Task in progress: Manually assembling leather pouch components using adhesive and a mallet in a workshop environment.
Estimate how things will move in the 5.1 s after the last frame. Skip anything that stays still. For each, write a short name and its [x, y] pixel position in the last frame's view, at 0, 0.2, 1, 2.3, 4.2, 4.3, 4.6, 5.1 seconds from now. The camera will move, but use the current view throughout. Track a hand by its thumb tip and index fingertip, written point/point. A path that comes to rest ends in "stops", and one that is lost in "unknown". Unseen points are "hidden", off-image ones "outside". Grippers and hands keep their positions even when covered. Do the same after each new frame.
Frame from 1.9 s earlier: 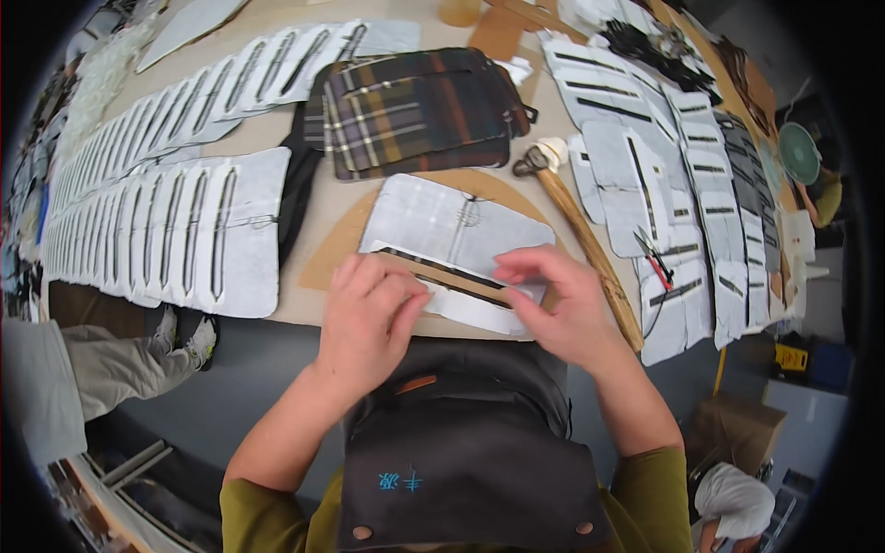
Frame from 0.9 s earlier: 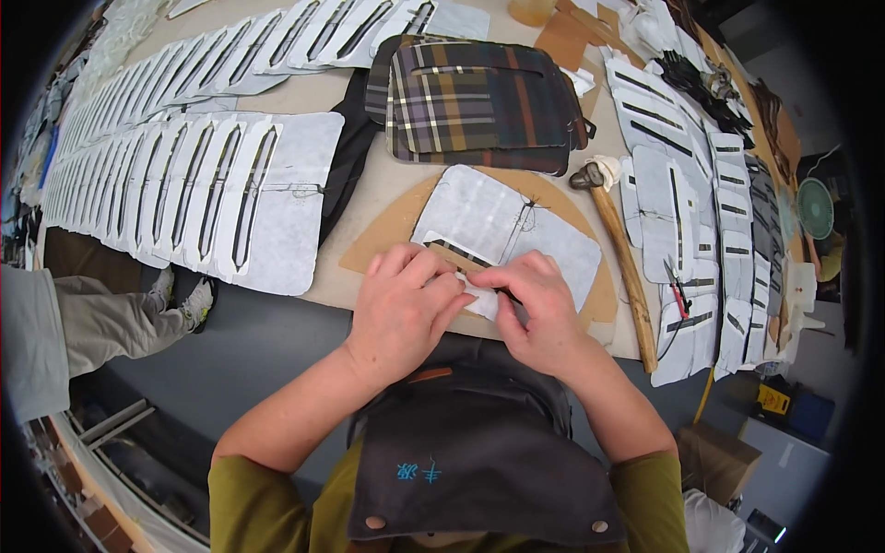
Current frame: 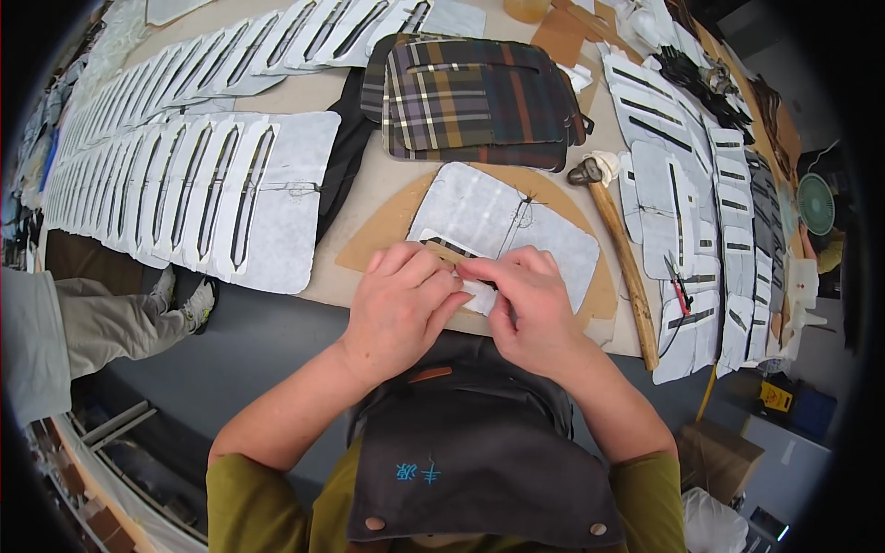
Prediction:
wooden-handled hammer with padded head: [619, 249] [619, 249] [619, 249] [619, 229] [616, 308] [603, 301] [572, 292] [631, 240]
left hand: [460, 299]/[455, 289] [458, 297]/[447, 287] [463, 301]/[455, 290] [472, 293]/[463, 280] [484, 281]/[492, 271] [466, 270]/[470, 254] [468, 270]/[473, 253] [491, 256]/[494, 248]
right hand: [498, 299]/[471, 268] [511, 306]/[479, 272] [501, 313]/[465, 269] [623, 257]/[635, 248] [616, 331]/[604, 355] [607, 325]/[596, 349] [582, 315]/[592, 322] [630, 246]/[641, 226]

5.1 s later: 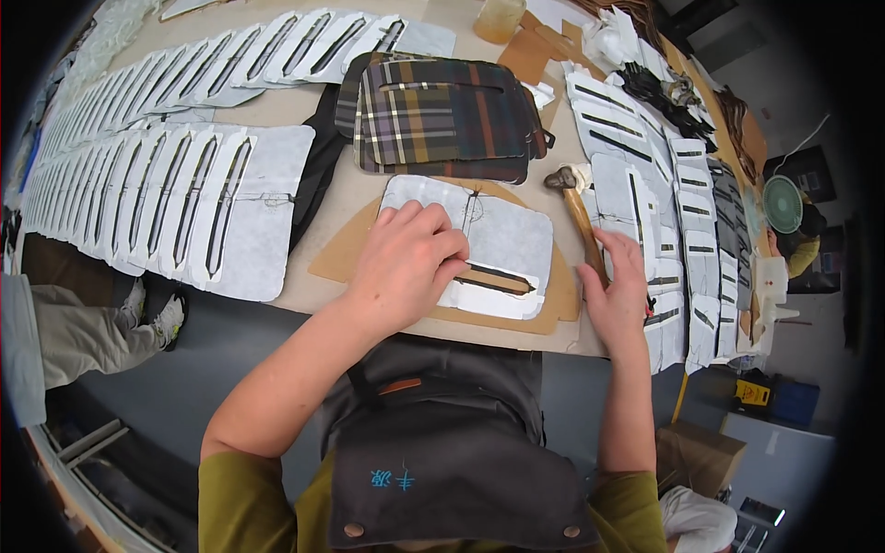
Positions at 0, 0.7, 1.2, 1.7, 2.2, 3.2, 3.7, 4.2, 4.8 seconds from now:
wooden-handled hammer with padded head: [590, 246] [583, 245] [583, 245] [583, 245] [583, 245] [583, 241] [581, 258] [554, 274] [606, 291]
left hand: [455, 266]/[458, 258] [439, 260]/[442, 252] [443, 261]/[442, 255] [446, 268]/[445, 256] [446, 263]/[449, 256] [446, 260]/[447, 253] [441, 253]/[440, 249] [437, 251]/[435, 246] [409, 293]/[420, 268]
right hand: [590, 252]/[600, 233] [468, 267]/[466, 257] [478, 267]/[470, 257] [476, 269]/[474, 261] [477, 261]/[475, 258] [556, 226]/[565, 211] [569, 268]/[570, 275] [529, 285]/[545, 287] [595, 293]/[609, 265]

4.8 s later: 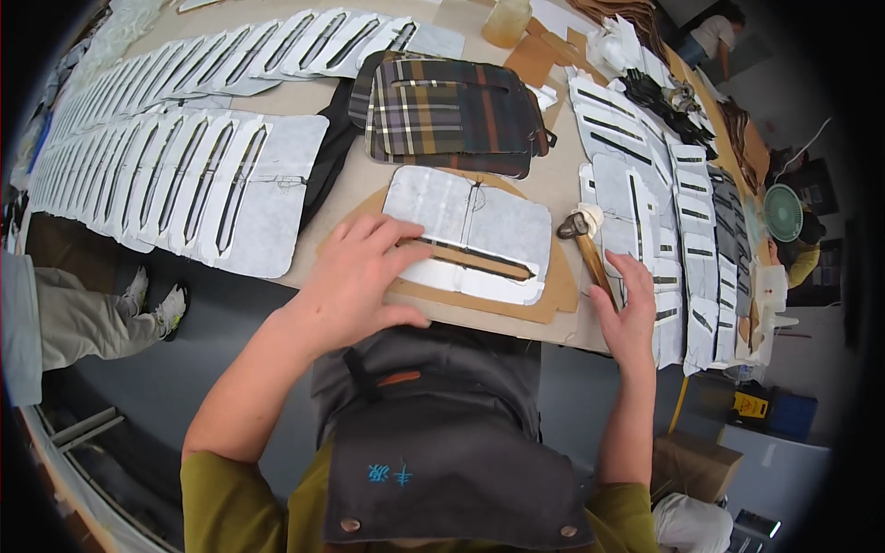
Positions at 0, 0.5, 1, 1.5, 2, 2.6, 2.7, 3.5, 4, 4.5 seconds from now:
plaid fabric panel with white backing and slot: [465, 236] [471, 276] [480, 258] [459, 287] [457, 291] [454, 294] [462, 297] [466, 299] stops
left hand: [411, 279]/[422, 255] [425, 248]/[427, 244] [424, 198]/[420, 208] [421, 216]/[417, 220] [423, 221]/[418, 229] [403, 262]/[408, 233] [411, 263]/[413, 232] stops
right hand: [593, 288]/[606, 260] [554, 315]/[548, 280] [577, 240]/[566, 259] [525, 272]/[527, 252] [484, 261]/[475, 242] [452, 259]/[468, 257] [432, 240]/[452, 237] [435, 245]/[455, 248] [443, 251]/[463, 255] [474, 265]/[495, 267]

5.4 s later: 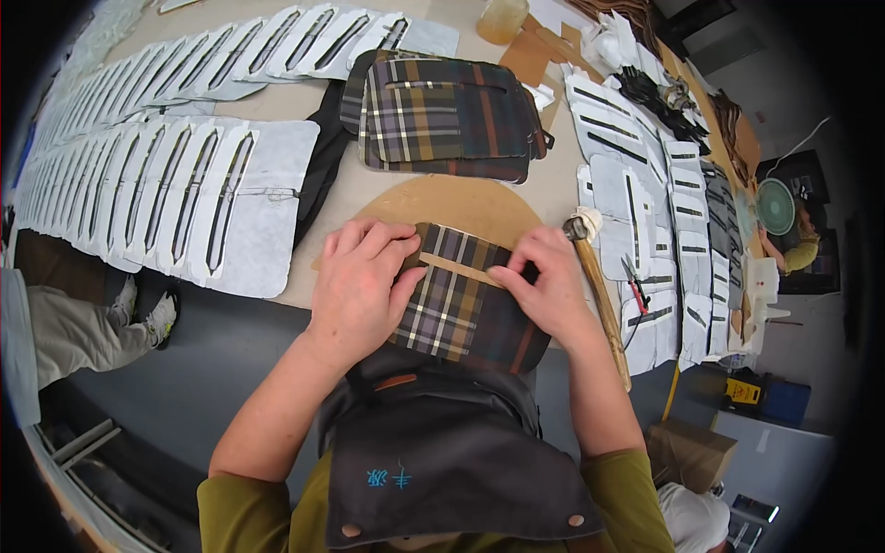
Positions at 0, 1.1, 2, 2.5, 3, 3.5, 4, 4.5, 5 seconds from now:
plaid fabric panel with white backing and slot: [470, 296] [445, 112] stops
plaid fabric panel with white backing and slot: [624, 214] [624, 214] [647, 179] [459, 309] [461, 305] [459, 309] [452, 302] [475, 308] [465, 310]
left hand: [412, 274]/[414, 245] [477, 272]/[487, 263] [479, 323]/[486, 322] [454, 335]/[466, 311] [457, 338]/[469, 314] [428, 318]/[435, 284] [396, 280]/[380, 227] [440, 305]/[431, 239] [401, 278]/[401, 240]
right hand: [497, 274]/[518, 269] [628, 293]/[638, 273] [666, 219]/[665, 193] [463, 278]/[471, 271] [456, 268]/[466, 265] [423, 264]/[427, 262] [436, 264]/[438, 263] [445, 263]/[448, 250] [426, 300]/[438, 290]

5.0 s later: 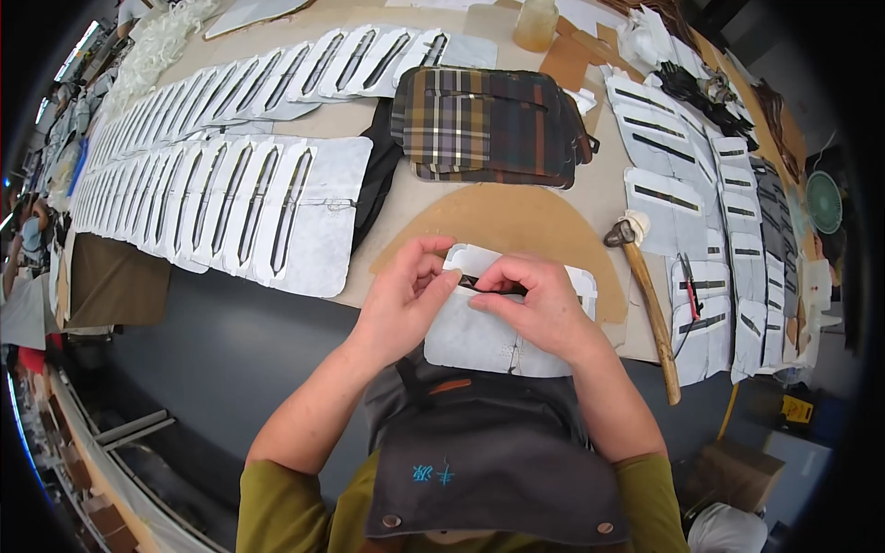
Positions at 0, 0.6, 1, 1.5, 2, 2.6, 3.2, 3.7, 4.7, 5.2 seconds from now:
plaid fabric panel with white backing and slot: [509, 311] [497, 304] [496, 306] [496, 307] [498, 306] [497, 282] [511, 275] [496, 258] [458, 259] [466, 258]
left hand: [451, 281]/[451, 246] [415, 249]/[443, 221] [426, 267]/[445, 282] [422, 261]/[436, 273] [385, 277]/[422, 276] [449, 259]/[458, 232] [485, 255]/[476, 240] [510, 267]/[505, 247] [487, 268]/[492, 211] [503, 295]/[505, 268]
right hand: [475, 302]/[486, 293] [465, 294]/[473, 285] [466, 295]/[468, 288] [470, 293]/[477, 292] [473, 291]/[484, 290] [477, 257]/[474, 250] [538, 267]/[526, 255] [524, 248]/[526, 241] [498, 249]/[494, 237] [545, 299]/[527, 272]

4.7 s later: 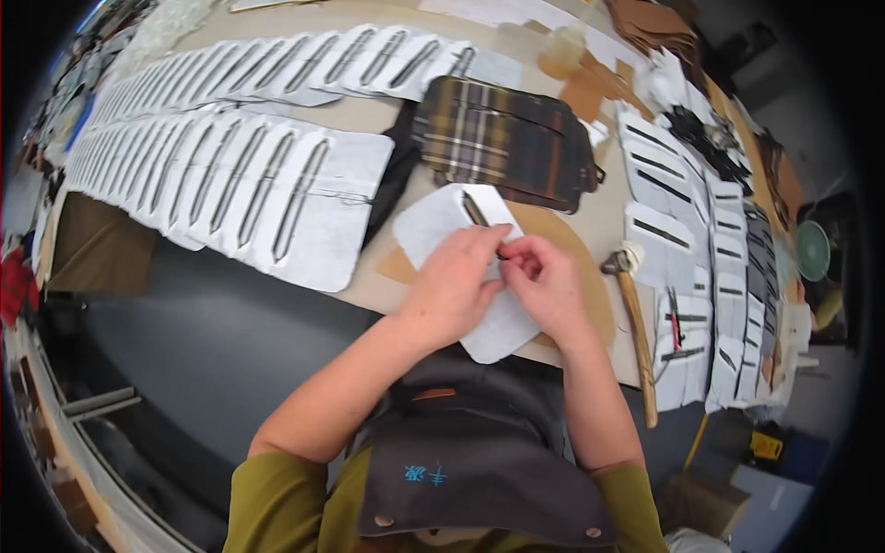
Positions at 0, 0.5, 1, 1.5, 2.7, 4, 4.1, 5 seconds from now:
plaid fabric panel with white backing and slot: [473, 271] [481, 270] [484, 273] [485, 267] [484, 270] [496, 299] [523, 312] [520, 320]
left hand: [499, 284]/[514, 231] [510, 312]/[517, 287] [515, 311]/[522, 298] [529, 313]/[534, 304] [531, 320]/[532, 301] [505, 290]/[509, 285] [533, 306]/[535, 300] [481, 303]/[496, 291]
right hand: [511, 268]/[509, 256] [549, 321]/[536, 293] [540, 305]/[539, 270] [543, 288]/[554, 254] [559, 313]/[547, 304] [577, 328]/[571, 299] [554, 319]/[551, 288] [536, 319]/[524, 303]

